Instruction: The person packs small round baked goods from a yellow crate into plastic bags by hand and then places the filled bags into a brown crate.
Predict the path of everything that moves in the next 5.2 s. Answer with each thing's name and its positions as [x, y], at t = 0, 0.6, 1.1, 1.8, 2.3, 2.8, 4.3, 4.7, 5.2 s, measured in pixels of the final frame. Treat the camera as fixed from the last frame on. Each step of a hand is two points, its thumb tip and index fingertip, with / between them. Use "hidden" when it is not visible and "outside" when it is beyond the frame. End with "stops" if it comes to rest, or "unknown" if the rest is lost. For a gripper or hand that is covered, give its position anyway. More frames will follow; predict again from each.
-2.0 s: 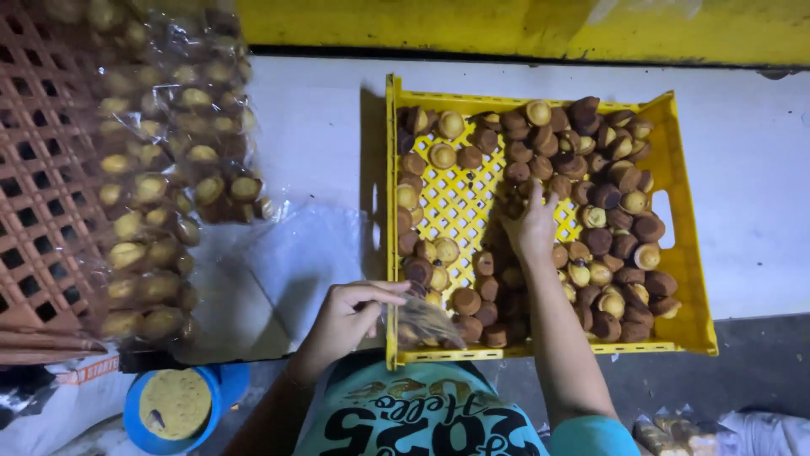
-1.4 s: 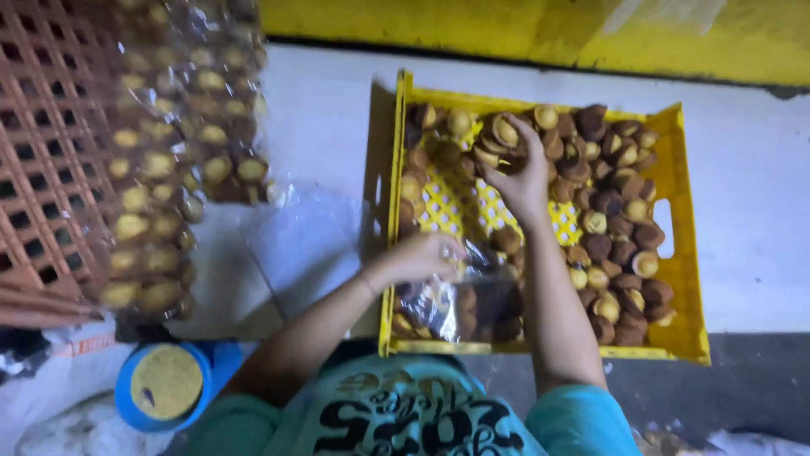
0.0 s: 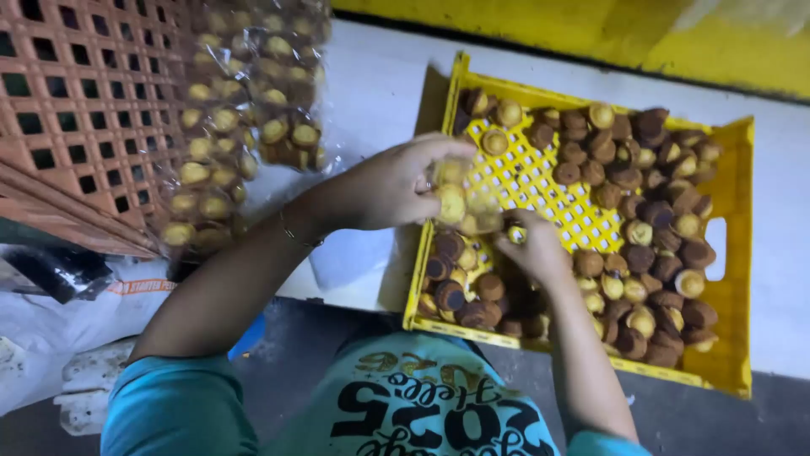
clear plastic bag: [466, 203] [391, 176] outside hidden hidden hidden hidden hidden hidden
clear plastic bag: hidden hidden hidden [351, 238] [424, 335] [388, 282] [461, 281] [556, 329] [543, 278]
handful of small round cakes: [461, 203] [391, 176] outside hidden hidden hidden hidden hidden hidden
handful of small round cakes: hidden hidden hidden hidden hidden hidden [514, 245] [556, 317] [533, 282]
left hand: [426, 203]/[472, 158] [380, 168]/[383, 161] [232, 6]/[255, 4] [346, 245]/[344, 236] [410, 305]/[417, 302] [379, 277]/[378, 278] [489, 260]/[501, 241] [510, 299]/[546, 270] [506, 279]/[533, 240]
right hand: [502, 243]/[503, 210] [405, 183]/[410, 179] [519, 271]/[522, 259] [371, 243]/[366, 233] [464, 292]/[462, 302] [462, 277]/[462, 289] [502, 267]/[506, 225] [515, 309]/[507, 293] [560, 238]/[570, 236]

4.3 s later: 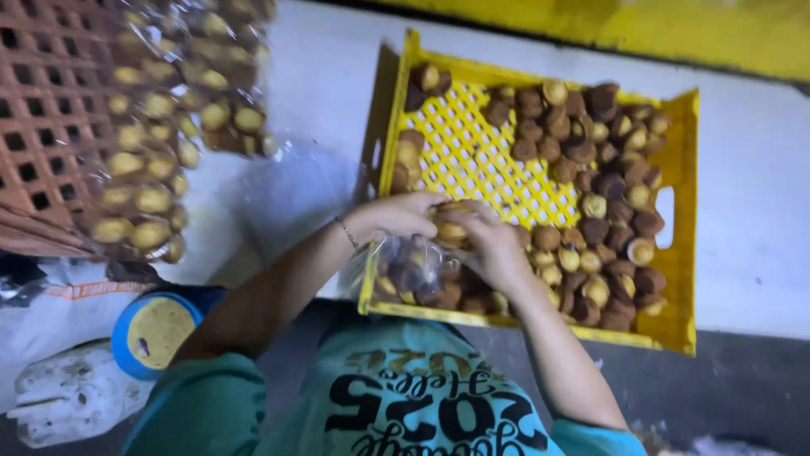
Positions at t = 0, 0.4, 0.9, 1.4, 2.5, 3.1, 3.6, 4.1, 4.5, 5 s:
clear plastic bag: [402, 263] [487, 307] [483, 257] [444, 254] outside outside hidden hidden hidden hidden
clear plastic bag: hidden hidden hidden hidden hidden [250, 246] [438, 288] [443, 302] [428, 308] [414, 294]
handful of small round cakes: [453, 225] [492, 295] [473, 262] [458, 236] outside outside hidden hidden hidden hidden
handful of small round cakes: hidden hidden hidden hidden hidden hidden [637, 255] [629, 231] [549, 233] [580, 166]
left hand: [440, 243]/[452, 223] [458, 281]/[492, 250] [450, 260]/[478, 220] [443, 229]/[470, 192] [185, 241]/[159, 248] [257, 216]/[256, 220] [406, 255]/[426, 256] [411, 271]/[433, 277] [400, 275]/[421, 280] [369, 267]/[399, 269]
right hand: [454, 249]/[454, 206] [465, 291]/[457, 275] [511, 218]/[522, 216] [457, 235]/[465, 224] outside [264, 245]/[264, 245] [624, 261]/[645, 255] [603, 243]/[623, 226] [537, 249]/[550, 215] [557, 173]/[603, 155]

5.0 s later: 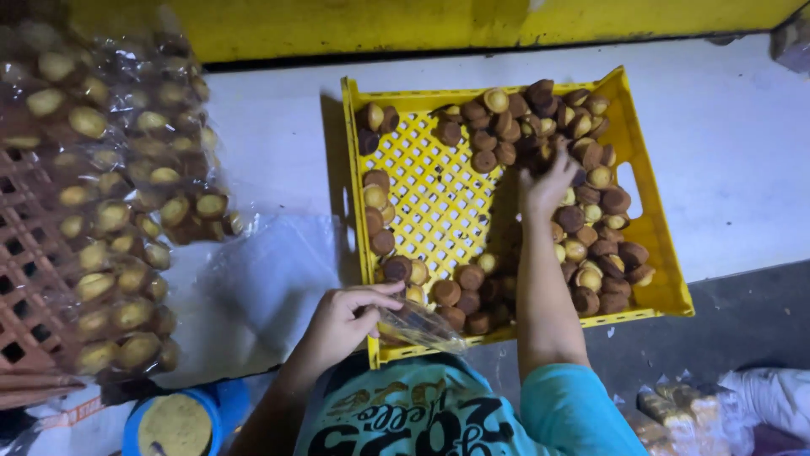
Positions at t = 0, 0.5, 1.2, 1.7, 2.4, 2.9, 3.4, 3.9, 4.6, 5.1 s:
clear plastic bag: [420, 326] [443, 300] [452, 277] [454, 264] [494, 248] [472, 249] [458, 225] [237, 218] [26, 84] [35, 101]
handful of small round cakes: [542, 155] [503, 142] [504, 151] [475, 176] [493, 257] [472, 249] [466, 220] [237, 218] [21, 89] [40, 108]
left hand: [370, 311]/[399, 305] [420, 267]/[439, 258] [440, 241]/[447, 227] [442, 232]/[443, 217] [472, 259]/[500, 222] [455, 243]/[482, 203] [416, 234]/[437, 185] [217, 207]/[215, 207] [85, 241]/[88, 245] [39, 121]/[49, 124]
right hand: [522, 166]/[559, 140] [489, 168]/[508, 122] [490, 172]/[514, 128] [471, 204]/[473, 156] [503, 228]/[518, 217] [479, 244]/[466, 235] [491, 214]/[494, 214] [218, 185]/[219, 181] [23, 88]/[23, 90] outside

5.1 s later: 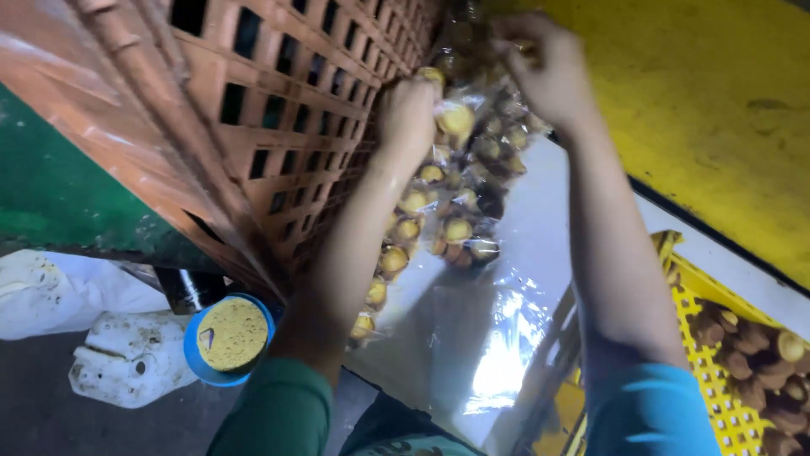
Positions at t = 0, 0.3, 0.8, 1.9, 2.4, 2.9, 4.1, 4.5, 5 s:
clear plastic bag: [458, 101] [447, 121] hidden hidden hidden hidden hidden hidden hidden
clear plastic bag: hidden hidden [534, 403] outside outside outside outside outside outside
left hand: [426, 104]/[430, 111] [419, 115]/[432, 90] [481, 354]/[482, 350] outside outside [456, 430]/[470, 446] outside outside outside
right hand: [495, 47]/[489, 35] [627, 234]/[620, 225] [511, 379]/[507, 357] outside outside [608, 438]/[650, 447] outside outside outside/[589, 454]

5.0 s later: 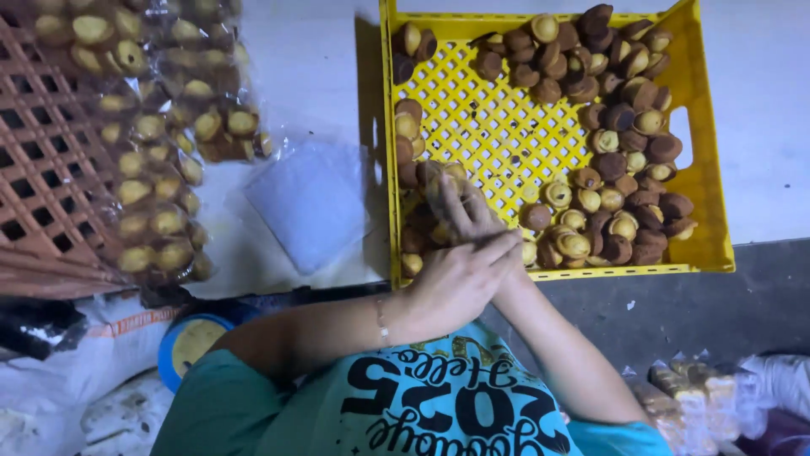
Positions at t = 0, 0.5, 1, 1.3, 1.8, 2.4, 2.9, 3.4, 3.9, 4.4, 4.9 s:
clear plastic bag: [453, 209] [446, 230] [496, 233] [521, 208] [460, 212] outside [92, 60] stops
clear plastic bag: hidden hidden hidden hidden hidden hidden [445, 301] [414, 289] [415, 300] [427, 272] [454, 253]
handful of small round cakes: [445, 187] [446, 236] [487, 240] [521, 204] [460, 212] outside [92, 60] stops
handful of small round cakes: hidden hidden hidden hidden hidden hidden hidden [571, 217] [551, 181] [443, 133] [521, 145]
left hand: [492, 273]/[517, 252] [413, 258]/[456, 215] [475, 242]/[505, 200] [479, 234]/[503, 186] [438, 205]/[443, 198] [134, 64]/[114, 20] [433, 243]/[433, 240] [369, 271]/[388, 257] [362, 308]/[385, 295] [372, 272]/[403, 266] [427, 250]/[449, 226]
right hand: [462, 230]/[442, 216] [469, 208]/[475, 178] [515, 203]/[514, 195] [548, 205]/[552, 190] [460, 207]/[462, 205] [409, 218]/[414, 198] [429, 267]/[436, 253] [565, 225]/[572, 204] [529, 186]/[536, 156] [442, 150]/[460, 103] [488, 166]/[528, 114]

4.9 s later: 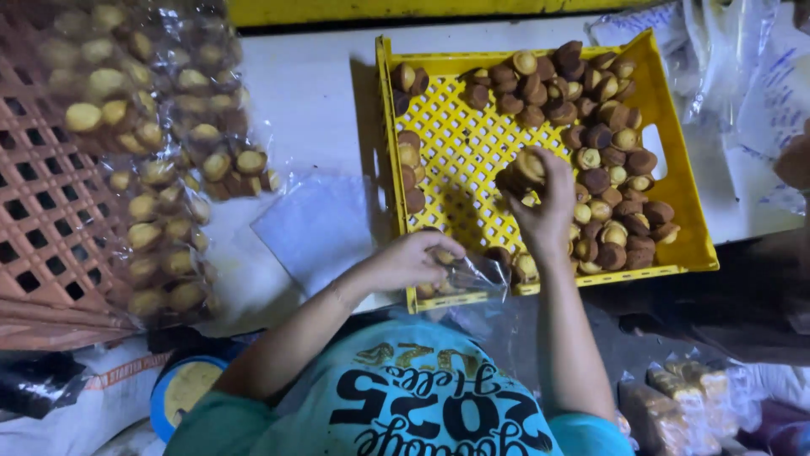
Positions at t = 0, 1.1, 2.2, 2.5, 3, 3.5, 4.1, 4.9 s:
clear plastic bag: [471, 279] [485, 212] [410, 188] [388, 167] [327, 223] [85, 100] hidden hidden
clear plastic bag: hidden hidden hidden hidden hidden hidden [348, 271] [376, 317]
handful of small round cakes: [523, 175] [484, 209] [416, 171] [389, 153] [327, 223] [85, 100] hidden hidden
left hand: [445, 277]/[463, 253] [472, 219]/[488, 183] [409, 188]/[440, 155] [382, 164]/[409, 128] [318, 222]/[315, 220] [111, 145]/[96, 119] [332, 263]/[331, 254] [336, 321]/[355, 296]
right hand: [493, 195]/[528, 147] [500, 223]/[492, 217] [430, 212]/[433, 196] [416, 184]/[419, 177] [343, 217]/[324, 207] [390, 222]/[378, 215] [352, 256]/[350, 254] [442, 237]/[440, 209]

